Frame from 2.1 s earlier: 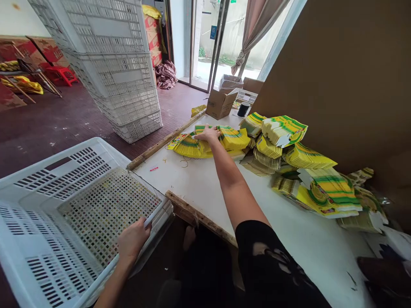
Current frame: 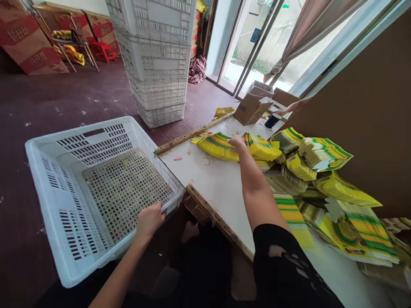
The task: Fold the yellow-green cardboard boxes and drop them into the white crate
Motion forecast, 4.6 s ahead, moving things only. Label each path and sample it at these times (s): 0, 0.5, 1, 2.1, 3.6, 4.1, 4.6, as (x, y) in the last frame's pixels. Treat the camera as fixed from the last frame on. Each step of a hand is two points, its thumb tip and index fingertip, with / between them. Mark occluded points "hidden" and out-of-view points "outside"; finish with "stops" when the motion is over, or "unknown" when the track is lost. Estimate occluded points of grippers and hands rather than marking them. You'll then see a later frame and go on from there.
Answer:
fanned bundle of flat yellow-green boxes: (217, 146) (217, 146) (205, 139) (213, 143) (240, 205) (240, 205) (239, 202)
white plastic crate: (108, 190) (108, 194) (116, 195) (115, 194) (125, 201) (125, 204) (125, 207)
left hand: (162, 209)/(159, 211) (162, 209)/(161, 211) (162, 209)/(161, 210) (162, 210)/(163, 209) (147, 251)/(147, 227) (142, 263)/(143, 241) (148, 260)/(145, 236)
right hand: (226, 137)/(229, 136) (220, 137)/(222, 139) (198, 128)/(217, 128) (203, 133)/(223, 130) (220, 202)/(231, 178) stops

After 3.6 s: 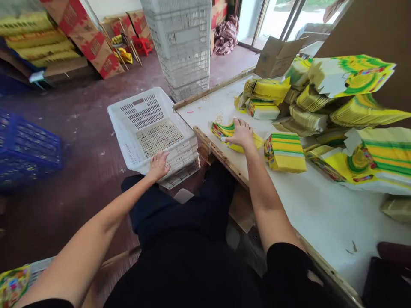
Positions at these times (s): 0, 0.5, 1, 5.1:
white plastic crate: (153, 130) (153, 132) (190, 147) (190, 147)

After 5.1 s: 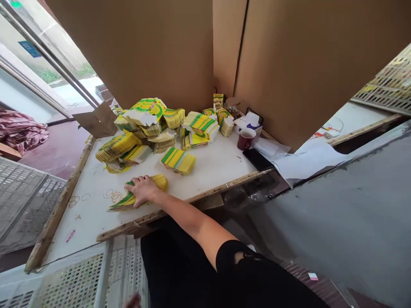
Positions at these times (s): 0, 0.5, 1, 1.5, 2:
fanned bundle of flat yellow-green boxes: (140, 192) (151, 194) (154, 187) stops
black smartphone: (257, 159) (257, 159) (252, 157) (254, 155) (268, 156)
right hand: (133, 205)/(126, 188) (145, 212)/(132, 196) (255, 162)/(261, 154) (255, 162)/(262, 155) (270, 156)/(268, 156)

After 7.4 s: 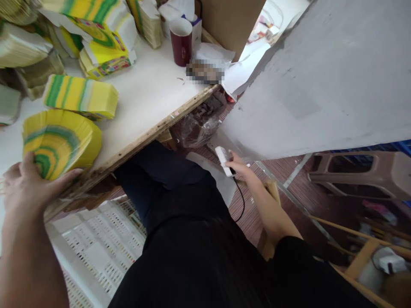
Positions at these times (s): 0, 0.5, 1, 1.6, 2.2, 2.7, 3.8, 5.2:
white power bank with black cable: (224, 161) (248, 133) (241, 112) (219, 122) (178, 77) (175, 83) (171, 82) (199, 94)
right hand: (224, 164)/(228, 151) (248, 141)/(240, 114) (243, 121)/(233, 93) (220, 128)/(207, 107) (176, 84)/(176, 64) (172, 91)/(173, 70) (176, 93)/(166, 68) (197, 99)/(193, 85)

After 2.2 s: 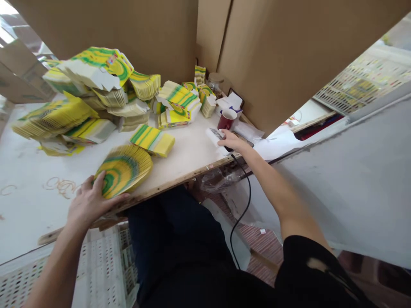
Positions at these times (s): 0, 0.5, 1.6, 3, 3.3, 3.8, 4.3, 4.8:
white power bank with black cable: (218, 140) (213, 141) (210, 140) (231, 155) (235, 214) (231, 242) (232, 245) hidden
right hand: (216, 145)/(218, 131) (210, 147)/(214, 133) (212, 148)/(209, 131) (229, 160)/(227, 147) (235, 218)/(229, 202) (225, 247)/(235, 235) (226, 241)/(228, 233) (167, 173)/(164, 166)

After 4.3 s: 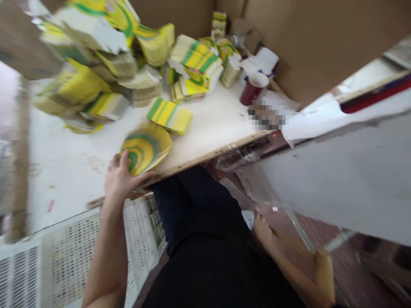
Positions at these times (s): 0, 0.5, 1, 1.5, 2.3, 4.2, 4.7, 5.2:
fanned bundle of flat yellow-green boxes: (146, 148) (145, 147) (144, 139) (142, 142) (171, 145) (169, 150) (170, 153) (172, 153)
neat stack of flat yellow-green boxes: (170, 115) (170, 115) (170, 115) (170, 106) stops
left hand: (151, 169)/(126, 151) (151, 171)/(125, 149) (149, 159)/(120, 136) (147, 152)/(127, 136) (177, 162)/(163, 131) (136, 137)/(147, 140) (136, 145)/(141, 140) (146, 145)/(155, 147)
right hand: (242, 216)/(244, 209) (187, 151)/(183, 145) (162, 146)/(164, 131) (171, 134)/(171, 125) (169, 165)/(157, 134) (180, 128)/(181, 136) (182, 132)/(181, 136) (181, 137)/(182, 135)

